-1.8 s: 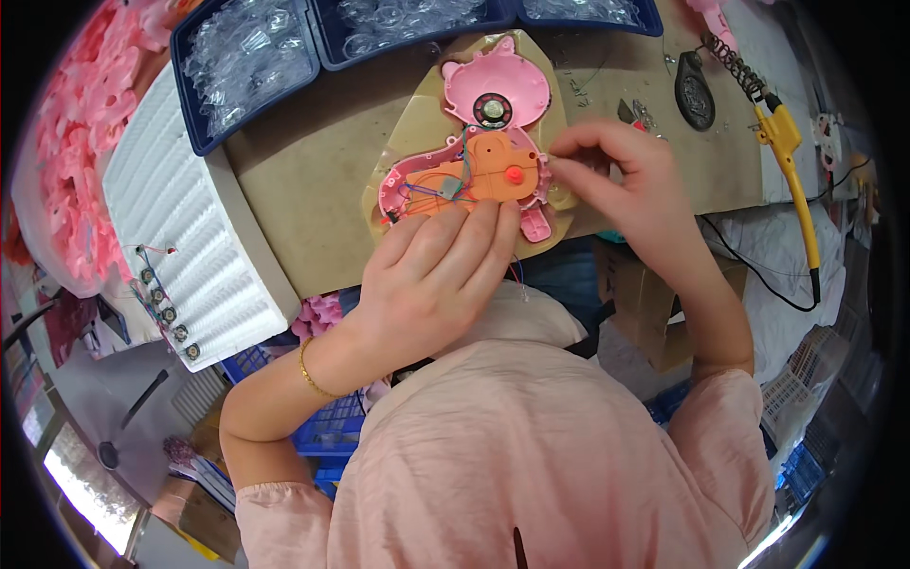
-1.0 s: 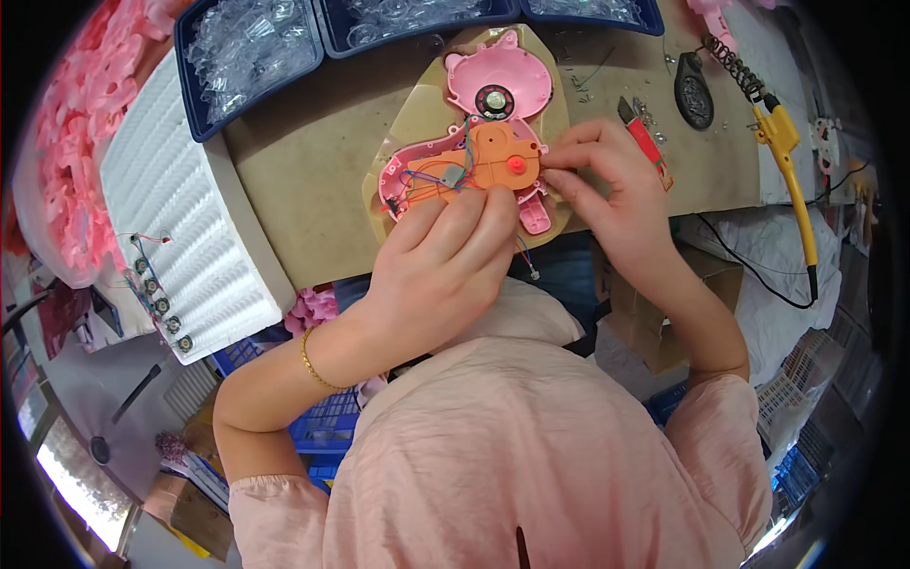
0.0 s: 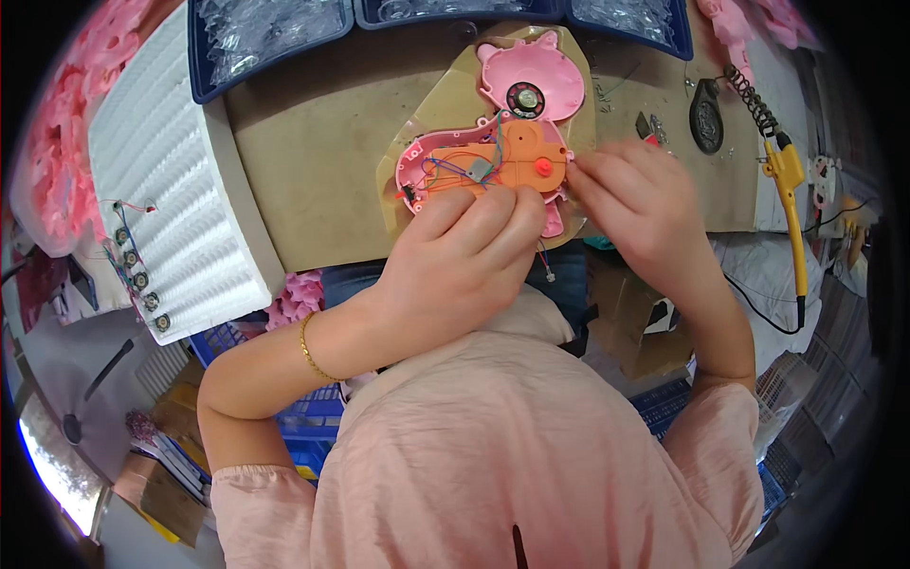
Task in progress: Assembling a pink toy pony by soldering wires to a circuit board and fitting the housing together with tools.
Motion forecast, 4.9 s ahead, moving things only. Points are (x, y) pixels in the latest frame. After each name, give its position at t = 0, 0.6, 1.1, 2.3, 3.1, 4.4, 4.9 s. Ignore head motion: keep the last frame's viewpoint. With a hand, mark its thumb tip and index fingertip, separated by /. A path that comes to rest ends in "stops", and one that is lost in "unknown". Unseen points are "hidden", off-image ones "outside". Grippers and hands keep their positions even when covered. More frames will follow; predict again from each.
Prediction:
right hand: (590, 208)/(574, 175) (578, 185)/(579, 166) (576, 188)/(574, 170) (532, 120)/(493, 103) (543, 101)/(508, 61) (598, 219)/(606, 184) (539, 288)/(553, 173)

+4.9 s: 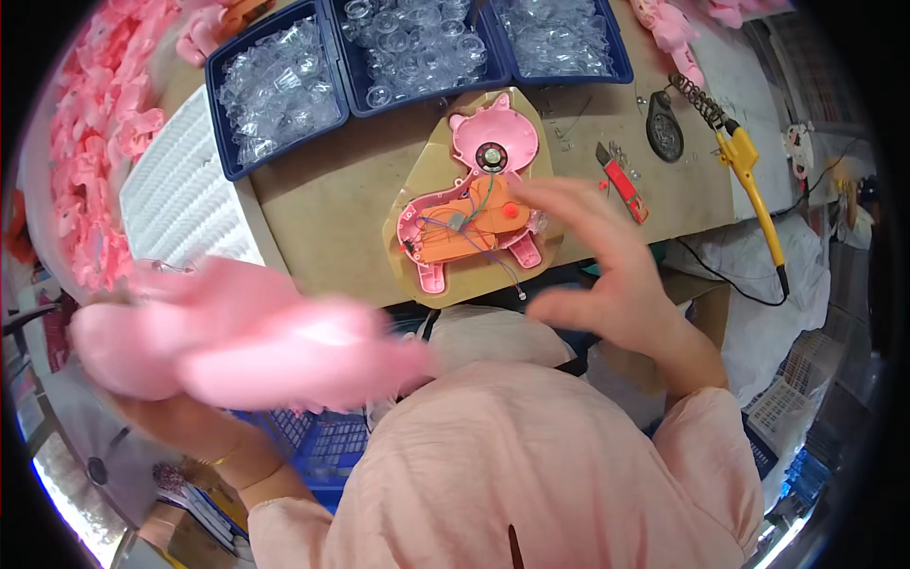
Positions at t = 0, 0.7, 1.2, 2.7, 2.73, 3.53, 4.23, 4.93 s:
pink pony shell half with legs: (249, 330) (314, 302) (351, 216) (439, 210) (438, 210) (448, 188) (520, 181) (502, 193)
left hand: (107, 346)/(105, 301) (355, 390)/(324, 272) (328, 265)/(352, 222) (456, 260)/(439, 230) (456, 260)/(439, 230) (422, 254)/(423, 220) (460, 265)/(459, 225) (486, 279)/(499, 236)
right hand: (514, 305)/(509, 213) (435, 419)/(407, 378) (505, 287)/(495, 274) (473, 249)/(476, 233) (472, 250)/(476, 235) (566, 165)/(560, 150) (522, 216)/(484, 174) (500, 221)/(484, 146)

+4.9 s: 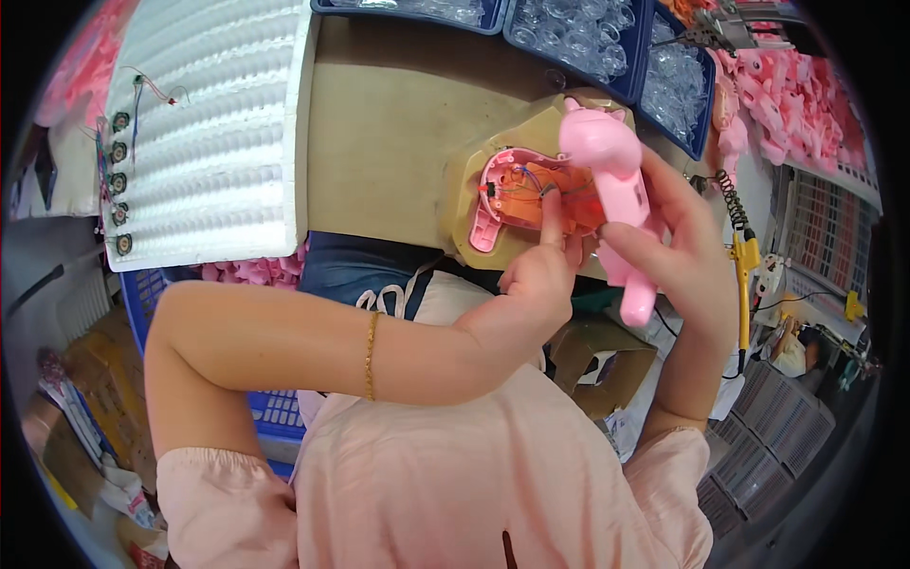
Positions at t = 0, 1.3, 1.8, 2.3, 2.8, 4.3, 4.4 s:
pink pony shell half with legs: (619, 192) (599, 183) (581, 182) (589, 179) (592, 182) stops
left hand: (517, 259)/(548, 224) (555, 237)/(611, 168) (544, 237)/(585, 175) (554, 240)/(583, 185) (572, 230)/(609, 182) (600, 235)/(616, 171) (599, 235)/(614, 169)
right hand: (619, 216)/(612, 143) (630, 256)/(628, 242) (587, 280)/(574, 299) (585, 102)/(585, 103) (703, 103)/(683, 120) (626, 109)/(616, 108) (664, 124)/(652, 118)

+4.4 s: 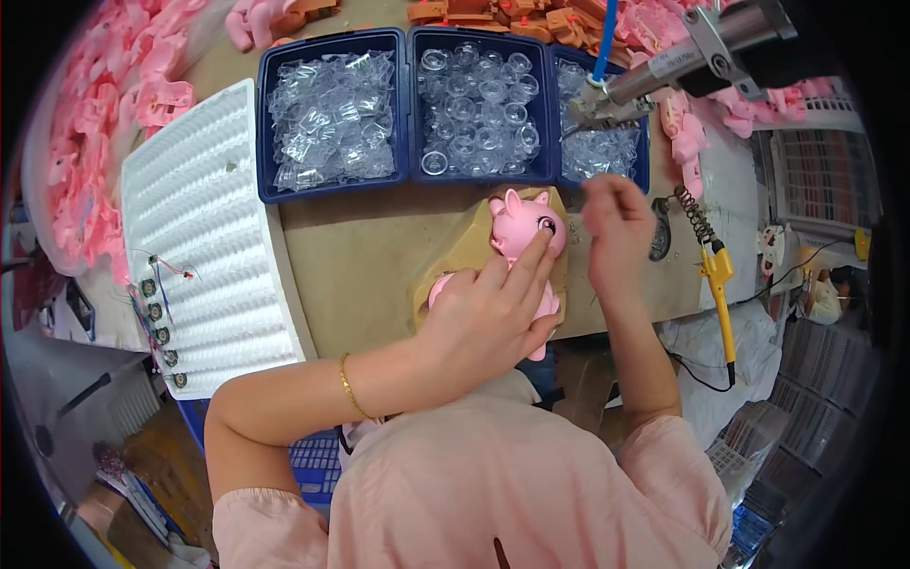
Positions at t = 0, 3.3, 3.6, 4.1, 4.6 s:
pink pony shell half with legs: (533, 270) (536, 281) (532, 283) (532, 285) (501, 293)
pneumatic screwdriver with blue hose: (708, 51) hidden (757, 252) (646, 260) (719, 130)
left hand: (544, 315)/(545, 254) (512, 286)/(536, 241) (517, 272)/(533, 233) (510, 274)/(535, 233) (357, 96)/(353, 95)

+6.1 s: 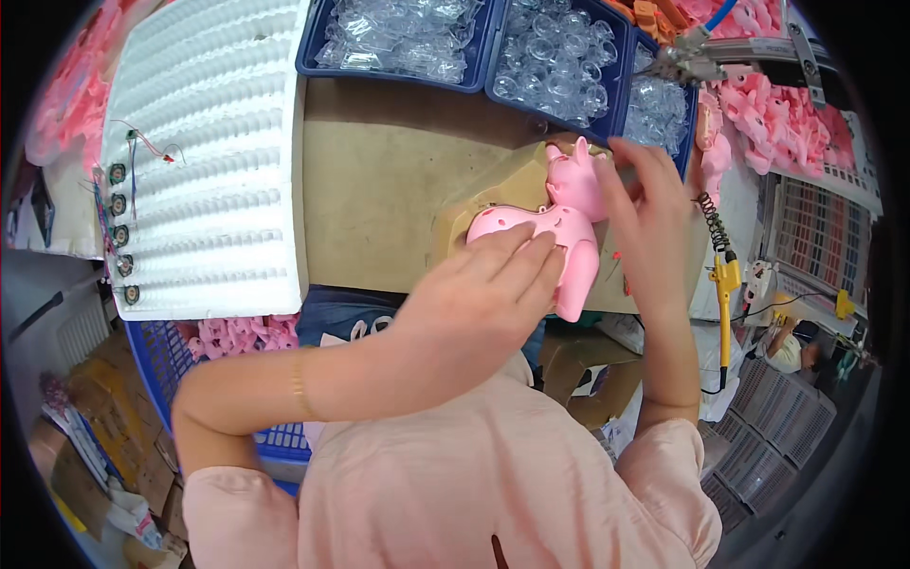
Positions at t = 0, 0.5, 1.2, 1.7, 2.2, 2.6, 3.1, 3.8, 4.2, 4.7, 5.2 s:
pink pony shell half with orange gearbox: (478, 283) (478, 283) (478, 283) (536, 228) (582, 278) (539, 288) (501, 333) (526, 353) (535, 376) (536, 390) (516, 373)
pink pony shell half with legs: (555, 230) (559, 233) (562, 228) (568, 251) (615, 293) (583, 298) (551, 359) (568, 360) (570, 378) (569, 388) (566, 375)
left hand: (518, 297)/(551, 256) (523, 303)/(545, 271) (529, 298)/(552, 260) (513, 329)/(509, 240) (571, 395)/(594, 276) (517, 412)/(559, 314) (563, 342)/(530, 190) (594, 231)/(595, 245) (592, 241)/(599, 274) (597, 258)/(592, 280) (613, 243)/(580, 234)
right hand: (612, 170)/(616, 152) (582, 154)/(586, 156) (619, 165)/(607, 157) (563, 287)/(615, 212) (627, 321)/(623, 252) (623, 312)/(572, 237) (565, 334)/(575, 270) (599, 269)/(596, 248) (641, 298)/(608, 263) (647, 308)/(613, 261) (637, 264)/(598, 218)

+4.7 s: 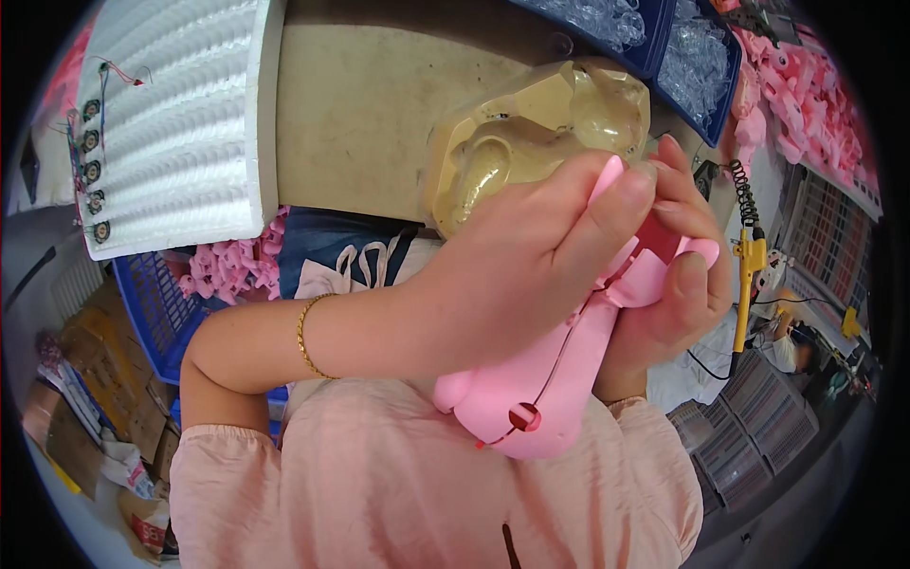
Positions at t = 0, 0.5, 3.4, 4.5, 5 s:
pink pony shell half with orange gearbox: (537, 349) (523, 330) hidden (471, 209) (471, 209)
pink pony shell half with legs: (580, 353) (579, 336) (567, 164) stops
pneumatic screwdriver with blue hose: (761, 21) hidden (820, 175) (828, 148) (807, 161)
left hand: (634, 188)/(619, 219) (654, 173)/(606, 165) (457, 188)/(489, 152) outside outside
right hand: (690, 263)/(649, 198) (683, 203)/(634, 143) unknown

